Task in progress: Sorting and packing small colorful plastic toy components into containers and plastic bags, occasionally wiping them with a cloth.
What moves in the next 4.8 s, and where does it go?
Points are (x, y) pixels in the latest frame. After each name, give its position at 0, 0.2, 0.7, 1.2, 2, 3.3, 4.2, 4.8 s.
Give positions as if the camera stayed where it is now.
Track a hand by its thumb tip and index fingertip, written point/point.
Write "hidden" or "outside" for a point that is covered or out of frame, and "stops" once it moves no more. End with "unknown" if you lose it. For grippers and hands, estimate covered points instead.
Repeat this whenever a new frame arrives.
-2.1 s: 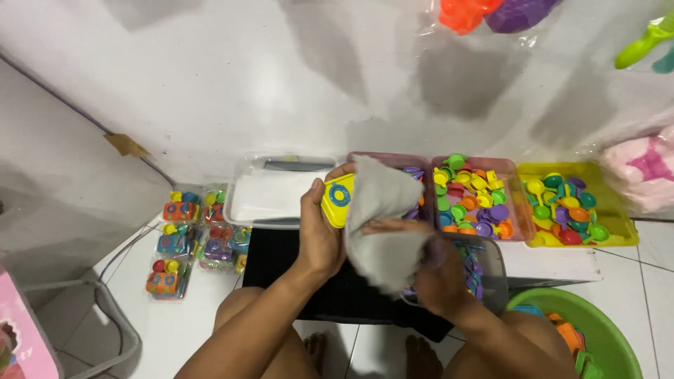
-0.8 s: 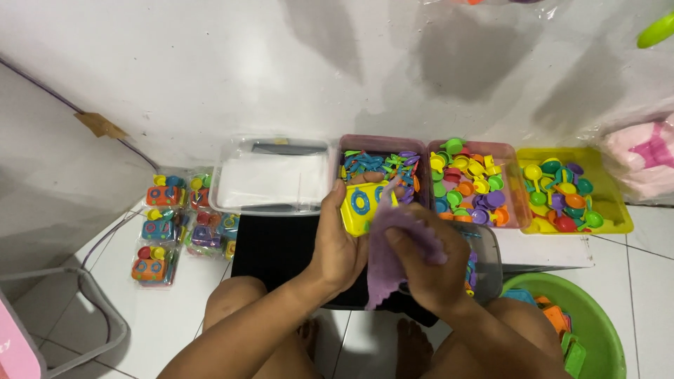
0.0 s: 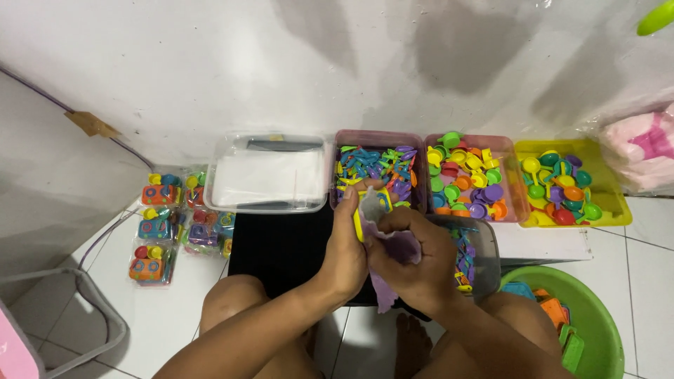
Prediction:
yellow toy stove with blue burners: (369, 213) (369, 212) (370, 214) (336, 199) (343, 195) hidden hidden (342, 195)
purple and grey cloth: (388, 244) (388, 246) (394, 248) (366, 216) (408, 186) (370, 203) (356, 203) (373, 192)
left hand: (345, 187)/(379, 182) (347, 187)/(380, 183) (355, 185)/(386, 177) (308, 188)/(338, 167) (291, 167)/(348, 156) (321, 176)/(360, 162) (302, 164)/(350, 164) (301, 168)/(348, 159)
right hand: (372, 233)/(382, 231) (375, 227)/(380, 228) (395, 207)/(402, 211) (367, 227)/(380, 236) (407, 215)/(417, 219) (366, 257)/(372, 240) (353, 241)/(351, 241) (366, 232)/(366, 228)

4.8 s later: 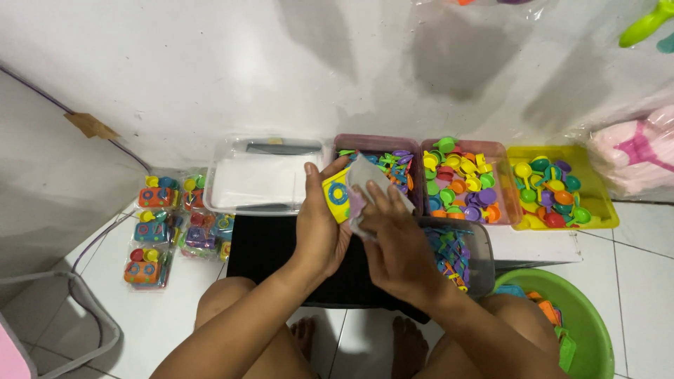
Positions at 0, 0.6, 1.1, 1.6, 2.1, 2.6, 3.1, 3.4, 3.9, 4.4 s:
yellow toy stove with blue burners: (340, 195) (352, 198) (359, 199) (345, 183) (351, 179) (333, 170) (355, 176) (338, 163) (347, 181) (319, 176)
purple and grey cloth: (371, 192) (378, 193) (403, 192) (387, 200) (386, 196) (376, 202) (395, 178) (375, 200) (386, 183) (342, 248)
left hand: (301, 168)/(346, 160) (347, 167)/(368, 164) (371, 193)/(365, 170) (352, 170)/(341, 156) (352, 179)/(331, 155) (325, 171)/(317, 158) (346, 180)/(335, 169) (343, 171)/(330, 166) (365, 182)/(345, 183) (322, 173)/(315, 177)
right hand: (363, 231)/(363, 227) (379, 217)/(379, 208) (410, 197)/(409, 199) (384, 215)/(389, 221) (387, 212)/(392, 214) (368, 222)/(377, 228) (382, 207)/(388, 209) (365, 223)/(375, 232) (378, 211)/(384, 214) (367, 227)/(367, 219)

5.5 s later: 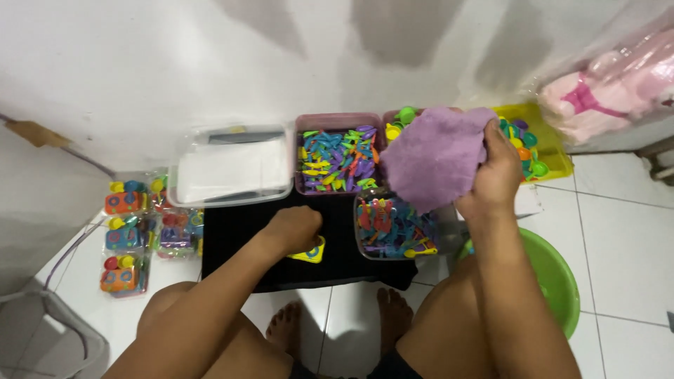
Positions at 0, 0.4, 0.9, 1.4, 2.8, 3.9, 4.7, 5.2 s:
purple and grey cloth: (435, 158) (439, 164) (493, 154) (503, 145) (350, 130) (320, 144) (360, 121) (320, 183)
small orange toy pan: hidden hidden hidden hidden (337, 129) hidden (292, 133) (292, 134)
left hand: (314, 241)/(307, 235) (374, 184)/(373, 168) (497, 160)/(500, 160) (503, 166)/(500, 167) (344, 148)/(350, 107) (298, 155)/(313, 106) (298, 147)/(293, 107) (291, 144)/(292, 106)
right hand: (491, 122)/(472, 114) (504, 125)/(484, 135) (509, 158)/(490, 163) (516, 155)/(498, 161) (354, 141)/(351, 137) (321, 141)/(323, 143) (382, 108)/(376, 113) (319, 153)/(321, 146)

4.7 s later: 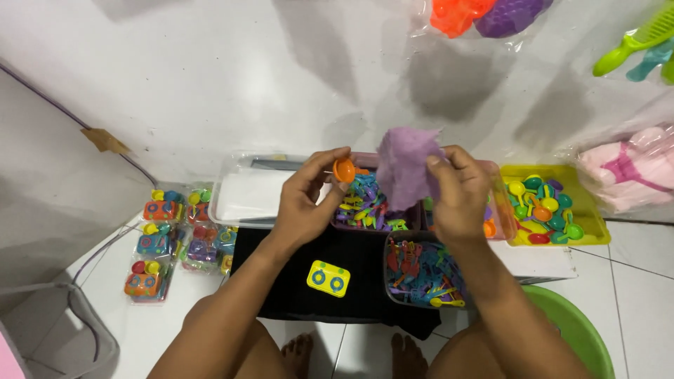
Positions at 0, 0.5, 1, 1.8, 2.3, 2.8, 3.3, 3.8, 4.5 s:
purple and grey cloth: (408, 166) (360, 218) (364, 207) (391, 184) (401, 190) (399, 201) (392, 192) (371, 200) (379, 209)
small orange toy pan: (343, 171) (343, 172) (354, 174) (367, 184) (382, 198) (381, 196) (366, 185) (372, 183) (382, 181)
left hand: (347, 184)/(348, 148) (341, 181)/(347, 147) (354, 186)/(362, 167) (367, 195)/(365, 172) (378, 207)/(390, 181) (380, 210)/(386, 182) (368, 200)/(360, 166) (353, 202)/(365, 175) (352, 183)/(357, 154)
right hand: (429, 158)/(424, 161) (363, 190)/(365, 183) (352, 220)/(362, 188) (400, 205)/(403, 187) (384, 194)/(388, 194) (404, 199)/(402, 194) (408, 192)/(407, 181) (382, 196)/(369, 187) (394, 194)/(396, 187)

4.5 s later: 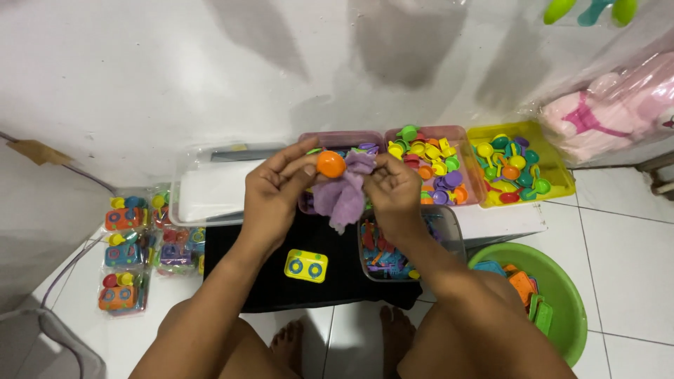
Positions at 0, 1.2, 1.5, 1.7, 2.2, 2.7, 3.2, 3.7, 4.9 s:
purple and grey cloth: (344, 193) (378, 173) (444, 169) (420, 182) (488, 158) (531, 153) (539, 157) (472, 149) (366, 193)
small orange toy pan: (330, 164) (315, 167) (327, 235) (333, 241) (330, 244) stops
small purple toy pot: hidden hidden hidden hidden hidden hidden hidden (350, 146) (331, 178)
left hand: (311, 169)/(313, 138) (324, 181)/(319, 153) (324, 235)/(326, 242) (328, 242)/(330, 241) (347, 224)/(344, 222) (465, 197)/(448, 172) (451, 165)/(451, 156) (336, 130)/(353, 149) (339, 194)/(329, 173)
right hand: (357, 176)/(358, 168) (415, 147)/(402, 135) (468, 149)/(446, 133) (496, 150)/(453, 136) (538, 142)/(526, 130) (580, 152)/(565, 130) (584, 152)/(571, 132) (510, 135)/(495, 121) (397, 160)/(367, 154)

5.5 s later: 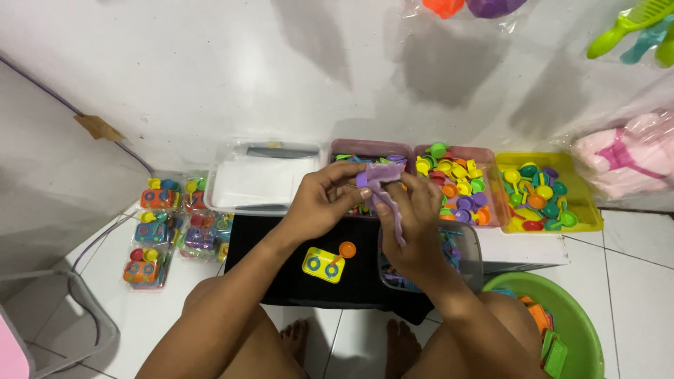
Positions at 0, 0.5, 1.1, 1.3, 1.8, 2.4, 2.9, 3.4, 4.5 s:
purple and grey cloth: (385, 189) (401, 191) (375, 198) (375, 202) (392, 204) (394, 185) (397, 190) (394, 216) (477, 193)
small purple toy pot: (363, 181) (359, 176) (367, 171) (364, 187) (385, 202) (379, 199) (392, 206) (407, 215) (324, 246)
left hand: (364, 197)/(366, 168) (367, 194)/(365, 159) (378, 190)/(353, 139) (375, 206)/(369, 171) (387, 205)/(391, 186) (367, 204)/(379, 198) (390, 213)/(397, 208) (401, 219)/(397, 223) (337, 205)/(335, 203)
right hand: (380, 205)/(378, 188) (447, 164)/(422, 154) (396, 194)/(387, 200) (379, 192)/(377, 205) (400, 189)/(400, 180) (395, 186)/(395, 186) (399, 180)/(402, 181) (415, 184)/(407, 179) (527, 171)/(511, 162)

